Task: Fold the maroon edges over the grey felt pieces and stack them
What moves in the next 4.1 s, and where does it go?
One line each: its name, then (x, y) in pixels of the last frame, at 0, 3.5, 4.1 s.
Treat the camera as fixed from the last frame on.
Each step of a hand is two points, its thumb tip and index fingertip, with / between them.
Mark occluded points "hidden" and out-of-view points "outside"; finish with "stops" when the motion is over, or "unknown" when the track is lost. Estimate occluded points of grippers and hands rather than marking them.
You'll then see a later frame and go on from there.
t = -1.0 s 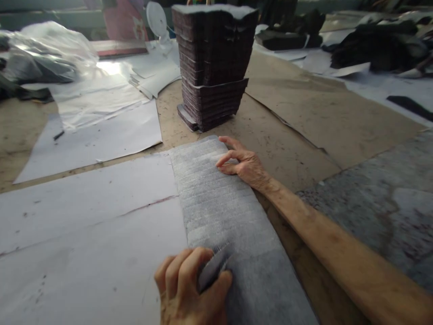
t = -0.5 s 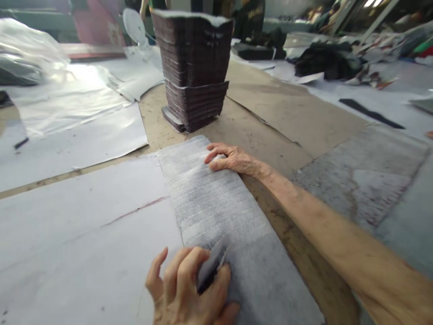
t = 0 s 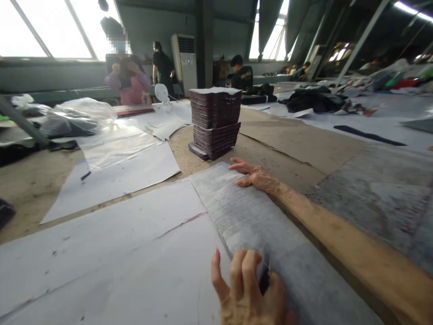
grey felt piece with maroon backing: (301, 289) (266, 239) (280, 249)

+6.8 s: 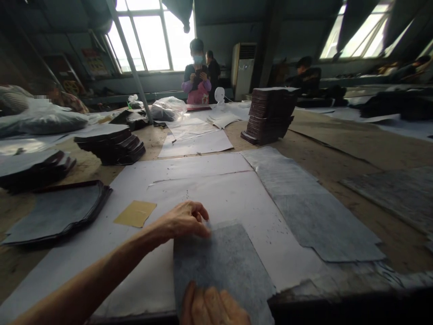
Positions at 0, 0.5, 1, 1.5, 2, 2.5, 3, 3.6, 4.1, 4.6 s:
grey felt piece with maroon backing: (220, 271) (204, 276) (202, 275) (200, 287) (199, 291) (202, 293) (209, 294) (209, 293) (210, 288) (203, 290)
left hand: (211, 234)/(208, 223) (207, 236)/(213, 221) (221, 229)/(232, 223) (221, 233)/(234, 229) (225, 232)/(233, 231) (204, 232)/(220, 226) (208, 235)/(219, 229) (193, 234)/(207, 228) (193, 237)/(204, 233) (174, 236)/(185, 228)

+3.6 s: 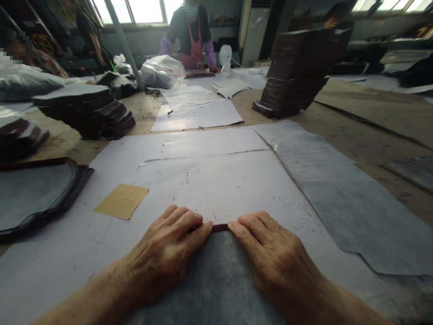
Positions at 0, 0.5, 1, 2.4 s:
grey felt piece with maroon backing: (213, 282) (204, 276) (189, 275) (175, 268)
left hand: (197, 235)/(217, 227) (198, 240)/(211, 232) (170, 238)/(186, 226) (140, 277)/(163, 253)
right hand: (246, 239)/(228, 233) (232, 238)/(221, 230) (217, 240)/(202, 233) (195, 234)/(162, 225)

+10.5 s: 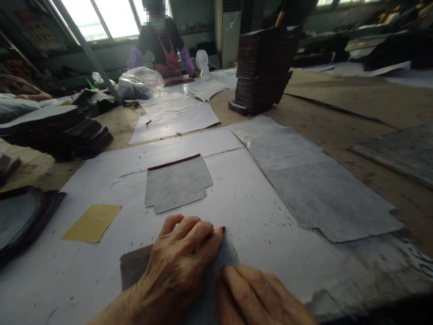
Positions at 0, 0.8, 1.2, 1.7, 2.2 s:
grey felt piece with maroon backing: (189, 289) (197, 289) (192, 290) (188, 289) (176, 292)
left hand: (210, 242)/(227, 234) (189, 241)/(208, 229) (181, 248)/(200, 233) (187, 251)/(200, 234) (160, 250)/(181, 238)
right hand: (243, 290)/(224, 284) (249, 248)/(225, 234) (239, 256)/(214, 243) (254, 216)/(241, 218) (214, 251)/(198, 245)

